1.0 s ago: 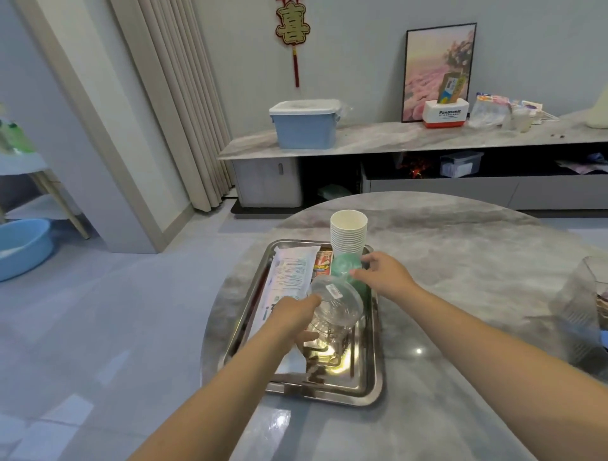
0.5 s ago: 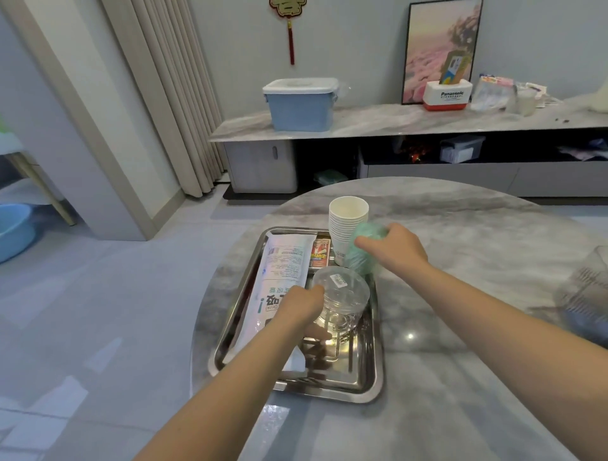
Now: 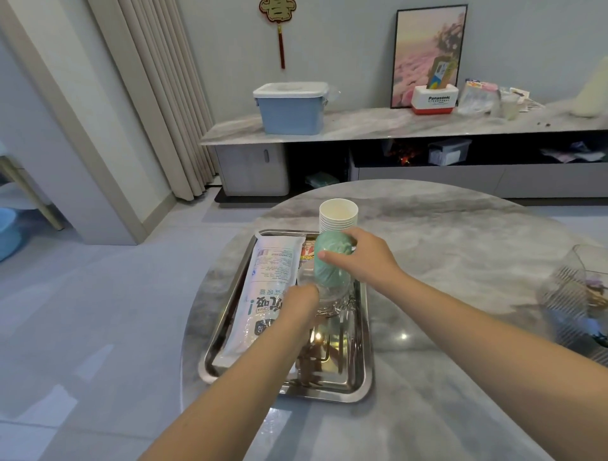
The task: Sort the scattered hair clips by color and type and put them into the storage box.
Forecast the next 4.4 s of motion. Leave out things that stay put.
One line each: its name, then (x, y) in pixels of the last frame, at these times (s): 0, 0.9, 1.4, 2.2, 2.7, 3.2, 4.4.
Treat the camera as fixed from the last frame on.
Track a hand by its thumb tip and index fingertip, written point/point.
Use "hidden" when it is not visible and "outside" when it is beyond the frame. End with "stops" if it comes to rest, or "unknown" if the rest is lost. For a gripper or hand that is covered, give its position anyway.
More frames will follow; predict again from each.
clear storage box with hair clips: (579, 302) (579, 302) (566, 307) (344, 331) (322, 316) (327, 316) (487, 349)
left hand: (315, 288)/(312, 290) (516, 288)/(528, 295) (578, 299)/(582, 310) (316, 326)/(331, 340) (289, 311)/(296, 308) (295, 310)/(296, 299) (278, 296)/(265, 302)
right hand: (318, 251)/(335, 237) (572, 294)/(566, 275) outside (391, 335)/(396, 304) (358, 315)/(362, 304) (352, 308)/(355, 292) (336, 319)/(343, 317)

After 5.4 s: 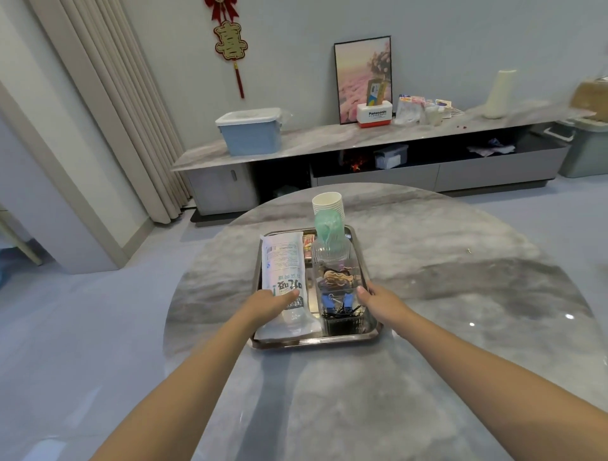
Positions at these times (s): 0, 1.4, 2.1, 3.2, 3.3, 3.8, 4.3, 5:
green plastic cup: (329, 227) (397, 220) (388, 227) stops
clear storage box with hair clips: (338, 288) (338, 288) (338, 288) (338, 288) (338, 288) (338, 288) (406, 289) (408, 297)
metal tray: (313, 287) (373, 293) stops
stack of white paper cups: (329, 207) (415, 217) (385, 220) (389, 217) (387, 218) (382, 223) stops
left hand: (298, 289)/(286, 299) (390, 215)/(378, 204) (364, 225)/(374, 218) (366, 225)/(367, 216) (362, 225)/(362, 215) (358, 237)/(358, 226) (376, 248)/(375, 244) (375, 249)/(372, 242)
right hand: (355, 284)/(361, 283) (435, 230)/(437, 220) (400, 215)/(404, 232) (435, 227)/(433, 225) (453, 240)/(456, 236) (471, 254)/(469, 258) (413, 253)/(411, 254) (403, 256)/(398, 253)

